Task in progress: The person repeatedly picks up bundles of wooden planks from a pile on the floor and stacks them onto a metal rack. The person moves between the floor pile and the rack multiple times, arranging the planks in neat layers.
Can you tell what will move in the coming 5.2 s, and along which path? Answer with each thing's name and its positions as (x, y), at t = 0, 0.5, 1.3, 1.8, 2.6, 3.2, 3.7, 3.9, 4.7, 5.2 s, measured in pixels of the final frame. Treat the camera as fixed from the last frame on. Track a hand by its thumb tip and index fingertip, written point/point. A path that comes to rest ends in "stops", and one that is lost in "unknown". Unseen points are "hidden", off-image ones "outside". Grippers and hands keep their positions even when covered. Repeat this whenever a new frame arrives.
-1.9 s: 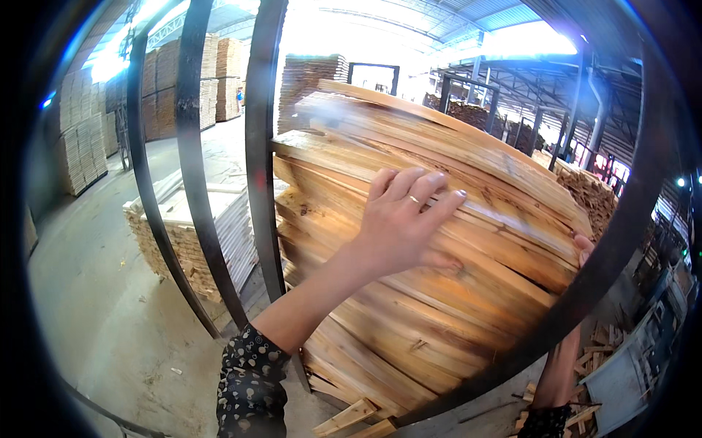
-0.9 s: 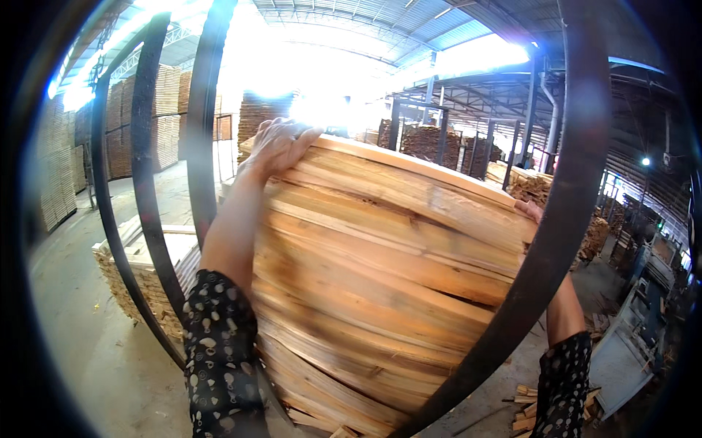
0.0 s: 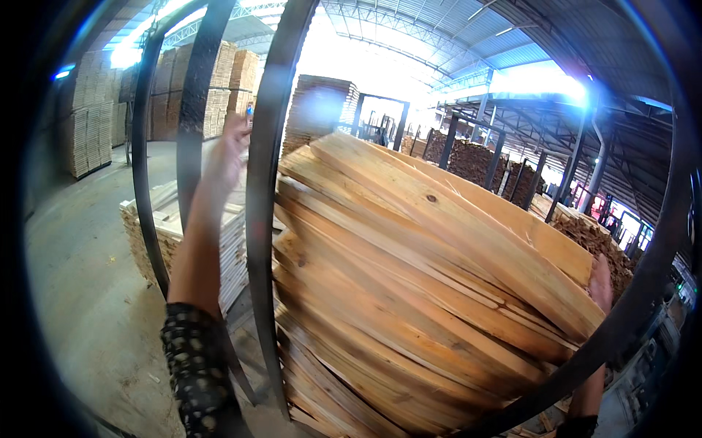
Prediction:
long orange wooden plank: (488, 206) (509, 208) (462, 229) hidden hidden hidden hidden hidden hidden hidden
wooden plank with a dark knot: (461, 227) (445, 237) (451, 280) (397, 225) hidden hidden hidden hidden hidden hidden
left hand: (235, 122)/(248, 117) (273, 133)/(280, 119) (284, 159)/(284, 145) (337, 259)/(325, 229) outside outside outside outside outside outside
right hand: (596, 281)/(600, 254) (611, 273)/(604, 256) (599, 336)/(609, 313) (599, 289)/(589, 271) outside outside outside outside outside outside

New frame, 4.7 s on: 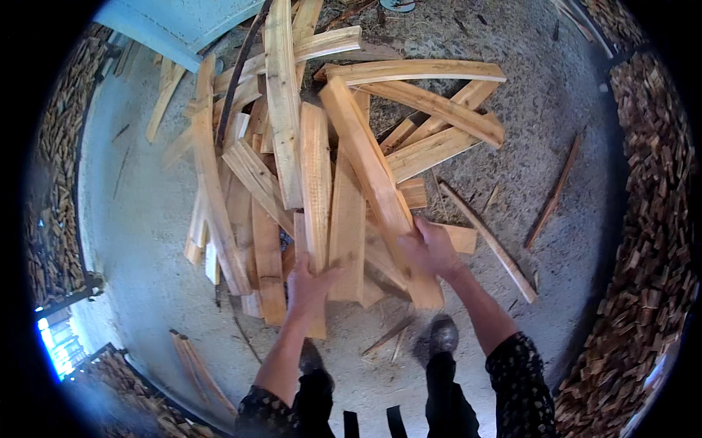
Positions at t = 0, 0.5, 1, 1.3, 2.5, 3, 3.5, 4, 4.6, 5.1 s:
bundle of wooden planks: (327, 197) (323, 190) (347, 208) (313, 239) (333, 267) (333, 264) (330, 273) (335, 273) (325, 274) (326, 264)
orange wooden plank: (382, 192) (395, 169) (388, 200) (306, 235) hidden hidden hidden hidden hidden hidden
tan wooden plank: (435, 105) (435, 105) (435, 105) (435, 105) (454, 136) (348, 273) (344, 277) (350, 283) (340, 276) (339, 266)
pale-edged wooden plank: (417, 70) (417, 70) (417, 70) (417, 70) (417, 70) (417, 70) (486, 135) (504, 165) (505, 165) (424, 198)
tan wooden plank: (450, 112) (450, 112) (450, 112) (450, 112) (450, 112) (450, 112) (450, 112) (450, 112) (485, 171) (399, 224)
left hand: (338, 270)/(317, 255) (313, 261)/(295, 246) (382, 287)/(341, 271) (381, 320)/(370, 306) (379, 321)/(370, 301) (357, 309)/(365, 300) (363, 310)/(372, 308) (361, 311)/(364, 306) (369, 309)/(375, 306) (356, 310)/(349, 297)
right hand: (406, 238)/(411, 228) (388, 142)/(397, 134) (410, 231)/(419, 212) (396, 285)/(392, 253) (484, 197)/(502, 182) (441, 294)/(451, 262) (493, 143)/(490, 140) (514, 187)/(516, 180) (489, 180)/(512, 163) (460, 279)/(481, 229)

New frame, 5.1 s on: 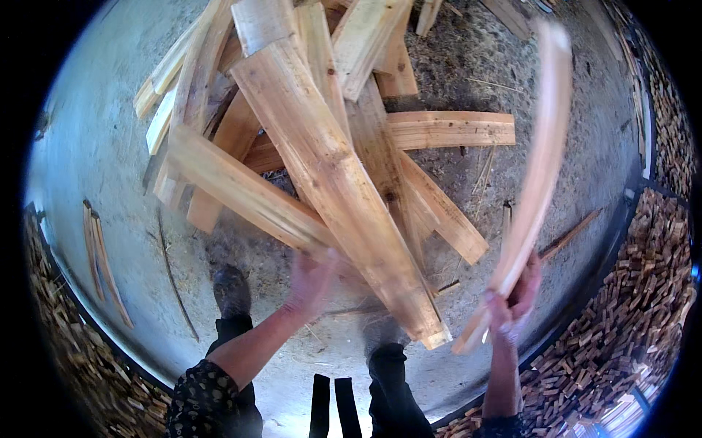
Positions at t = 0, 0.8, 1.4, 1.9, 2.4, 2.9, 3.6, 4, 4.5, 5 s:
bundle of wooden planks: (324, 186) (349, 175) (348, 174) (367, 183) (375, 171) (360, 192) (390, 413) outside (367, 406) (377, 410)
pale-edged wooden plank: (537, 186) (379, 123) hidden hidden hidden hidden hidden hidden hidden hidden
tan wooden plank: (531, 203) (402, 141) hidden hidden hidden hidden hidden hidden hidden hidden
left hand: (336, 265)/(326, 241) (329, 245)/(328, 231) (332, 262)/(338, 234) (347, 269)/(357, 240) (362, 296)/(359, 264) (310, 362)/(307, 278) outside outside outside/(348, 434) outside/(357, 426)
right hand: (492, 289)/(530, 246) (437, 164)/(422, 171) (448, 191)/(427, 177) (469, 161)/(441, 166) (460, 149)/(435, 160) (469, 224)/(442, 233) (499, 421)/(454, 406) outside/(429, 436) outside/(395, 420) outside/(404, 437)

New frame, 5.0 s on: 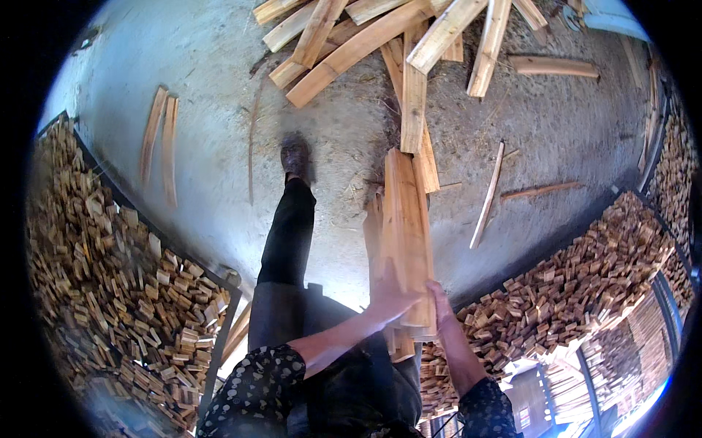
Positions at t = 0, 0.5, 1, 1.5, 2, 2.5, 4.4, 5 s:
bundle of wooden planks: (403, 246) (395, 244) (394, 241) (388, 240) (380, 246) hidden hidden hidden
left hand: (421, 295)/(385, 261) (395, 268)/(378, 258) (398, 277)/(384, 256) (385, 247)/(379, 236) (376, 288)/(365, 248) unknown
right hand: (428, 281)/(414, 283) (422, 264)/(412, 260) (413, 264)/(407, 258) (410, 248)/(393, 253) (411, 279)/(399, 277) unknown

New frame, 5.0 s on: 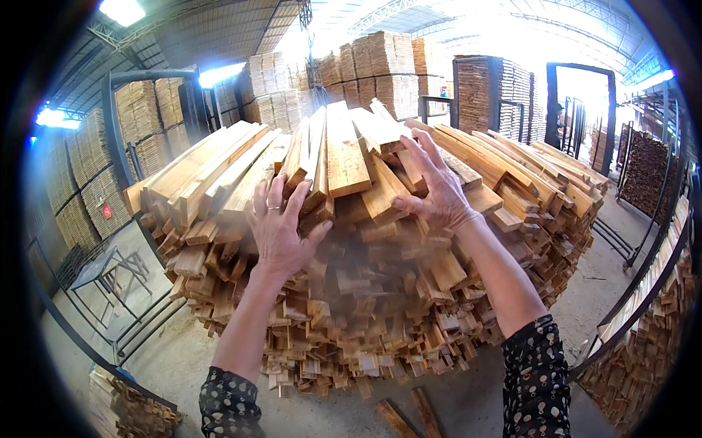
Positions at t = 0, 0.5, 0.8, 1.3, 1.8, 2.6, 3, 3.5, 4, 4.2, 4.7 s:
bundle of wooden planks: (346, 153) (362, 158) hidden hidden hidden hidden hidden hidden hidden hidden hidden
left hand: (322, 221)/(303, 186) (320, 213)/(303, 189) (329, 210)/(322, 186) outside outside outside outside outside unknown
right hand: (393, 208)/(408, 137) (393, 218)/(417, 175) outside unknown

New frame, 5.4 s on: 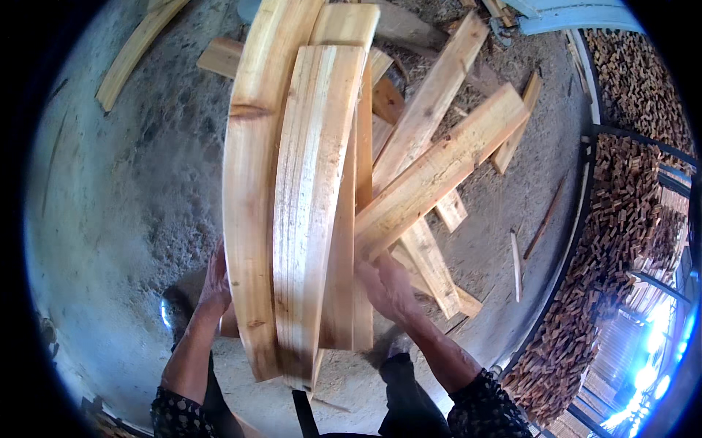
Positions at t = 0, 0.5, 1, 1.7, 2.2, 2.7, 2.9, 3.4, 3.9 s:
bundle of pale wooden planks: (307, 197) (298, 217) (305, 244) (440, 409) outside (433, 431) (411, 405) (407, 405) (410, 399)
knotty wooden plank: (252, 186) (245, 213) (250, 248) (402, 419) outside hidden hidden hidden hidden
pale yellow wooden plank: hidden hidden hidden (388, 322) (365, 380) (296, 414) (160, 345) stops
left hand: (234, 258)/(235, 233) (235, 250)/(247, 247) (293, 334)/(287, 304) outside outside outside outside outside outside/(392, 431)
right hand: (362, 263)/(371, 246) (346, 267)/(377, 237) (371, 298)/(374, 268) outside/(503, 426) outside outside outside/(455, 434) outside/(413, 435) outside/(382, 432)

